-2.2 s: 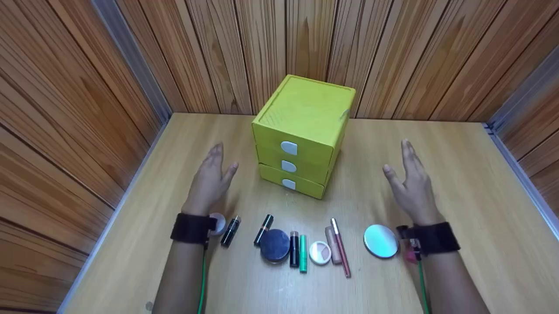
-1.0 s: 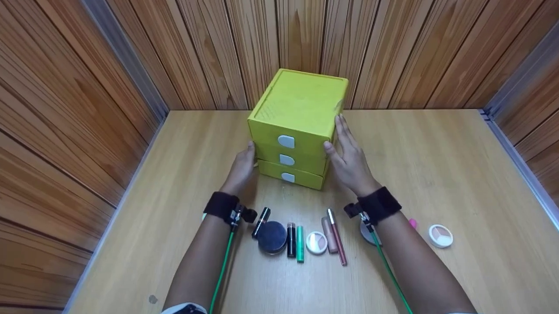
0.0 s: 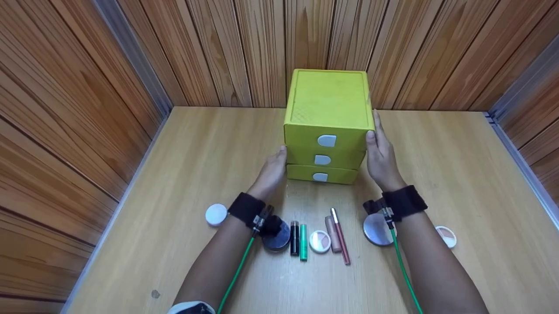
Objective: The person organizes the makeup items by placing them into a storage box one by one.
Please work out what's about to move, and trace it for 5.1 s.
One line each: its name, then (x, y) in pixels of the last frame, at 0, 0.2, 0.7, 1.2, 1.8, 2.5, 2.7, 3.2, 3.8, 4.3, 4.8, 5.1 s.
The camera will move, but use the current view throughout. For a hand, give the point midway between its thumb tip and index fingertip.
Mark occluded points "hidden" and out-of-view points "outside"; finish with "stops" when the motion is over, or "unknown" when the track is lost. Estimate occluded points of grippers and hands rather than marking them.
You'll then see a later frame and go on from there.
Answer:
deep yellow drawer with white tab: (327, 140) (330, 140) (330, 139) (331, 139) (331, 139) (331, 144) (331, 149) (332, 165) (334, 177) stops
right hand: (378, 121) (379, 119) (378, 123) (365, 144) (340, 140) (339, 147) (340, 153) (340, 172) (343, 185) (343, 186) (362, 199) (382, 212)

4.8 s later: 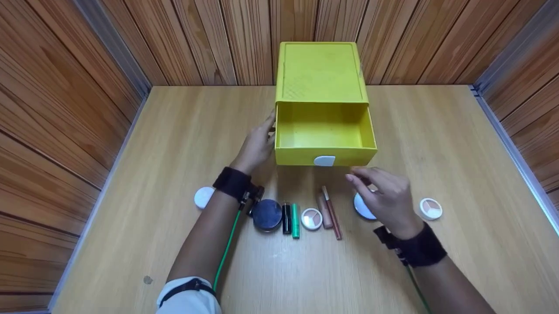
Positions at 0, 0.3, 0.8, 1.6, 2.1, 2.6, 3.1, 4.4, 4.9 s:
round shiny silver compact: (367, 205) (367, 205) (367, 205) (367, 204) (369, 199) (389, 175) (396, 134) (292, 132) (287, 137)
right hand: (353, 176) (373, 189) (363, 201) (362, 204) (365, 200) (383, 177) (389, 135) (289, 134) (291, 139)

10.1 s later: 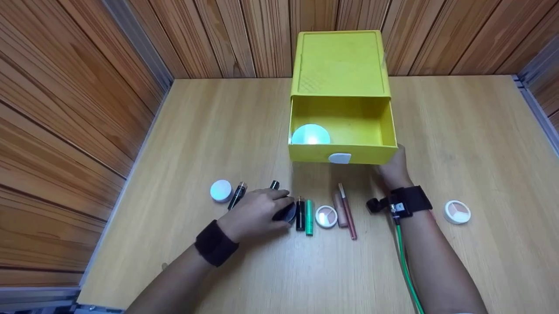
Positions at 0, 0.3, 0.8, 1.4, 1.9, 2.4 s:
round dark navy powder jar: (284, 211) (284, 211) (283, 203) (297, 180) (314, 142) (335, 113)
left hand: (297, 214) (297, 215) (298, 208) (315, 186) (332, 147) (358, 114)

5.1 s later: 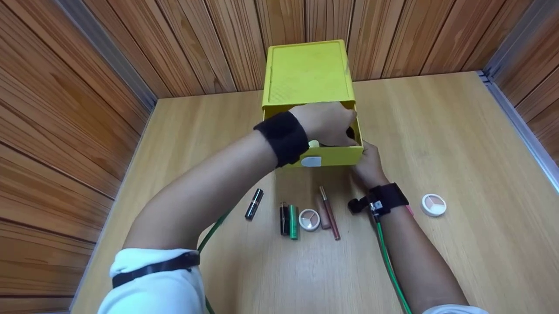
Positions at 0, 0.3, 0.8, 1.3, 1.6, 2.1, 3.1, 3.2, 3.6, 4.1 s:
deep yellow drawer with white tab: (312, 158) (312, 158) (312, 158) (312, 158) (312, 158) (312, 158) (312, 157) (313, 156) (311, 150) (312, 137)
round dark navy powder jar: (348, 134) (346, 137) (339, 138) (320, 135) stops
left hand: (355, 141) (350, 140) (348, 137) (302, 139) (279, 144) (267, 161) (273, 165) (273, 165) (271, 158) (272, 146)
right hand: (348, 150) (347, 149) (346, 147) (355, 138) (368, 129) (373, 152) (363, 163) (362, 161) (360, 155) (359, 140)

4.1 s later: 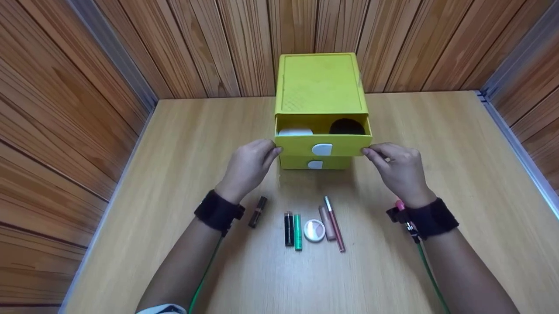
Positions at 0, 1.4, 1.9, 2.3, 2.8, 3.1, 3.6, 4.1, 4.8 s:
deep yellow drawer with white tab: (322, 147) (321, 126) stops
shallow yellow drawer with white tab: (318, 159) (318, 159) (318, 159) (318, 159) (315, 147) (315, 147) (317, 160) (317, 178) (316, 191)
left hand: (282, 154) (281, 133) (282, 137) (283, 155) (284, 162) (285, 162) (283, 162) (286, 158) (280, 160)
right hand: (369, 152) (366, 132) (362, 137) (340, 150) (325, 150) (324, 152) (326, 164) (325, 184) (325, 199)

